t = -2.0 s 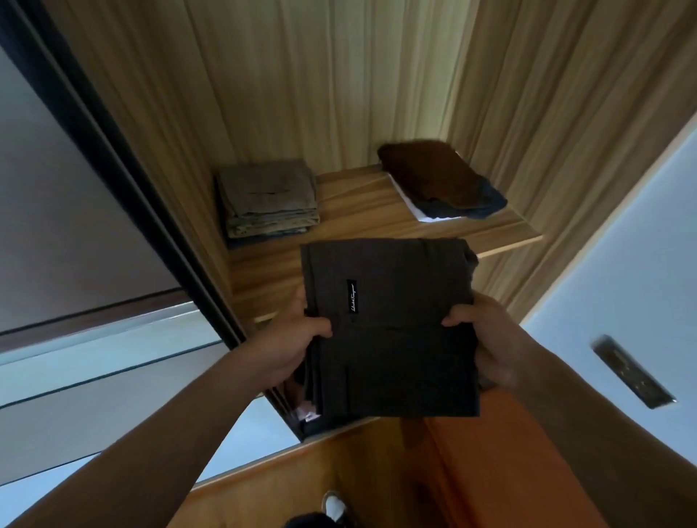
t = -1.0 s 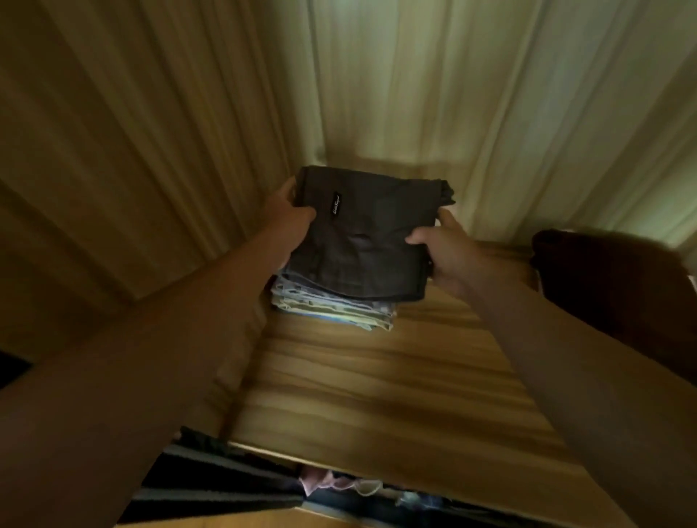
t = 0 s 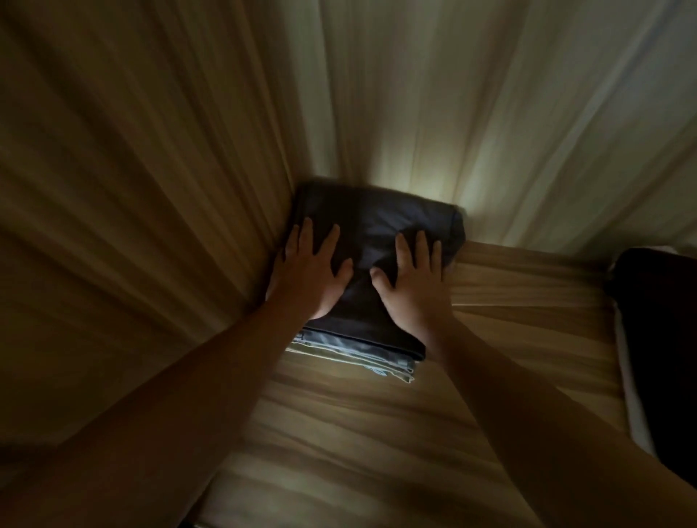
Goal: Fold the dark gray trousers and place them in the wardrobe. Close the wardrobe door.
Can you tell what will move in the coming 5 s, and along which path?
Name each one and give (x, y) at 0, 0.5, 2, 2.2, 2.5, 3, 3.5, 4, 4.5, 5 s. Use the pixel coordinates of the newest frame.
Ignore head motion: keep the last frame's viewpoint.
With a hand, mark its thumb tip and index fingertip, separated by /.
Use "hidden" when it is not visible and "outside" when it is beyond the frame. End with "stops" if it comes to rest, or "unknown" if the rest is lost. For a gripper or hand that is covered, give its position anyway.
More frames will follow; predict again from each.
left hand: (349, 258)/(333, 220) (336, 267)/(320, 231) unknown

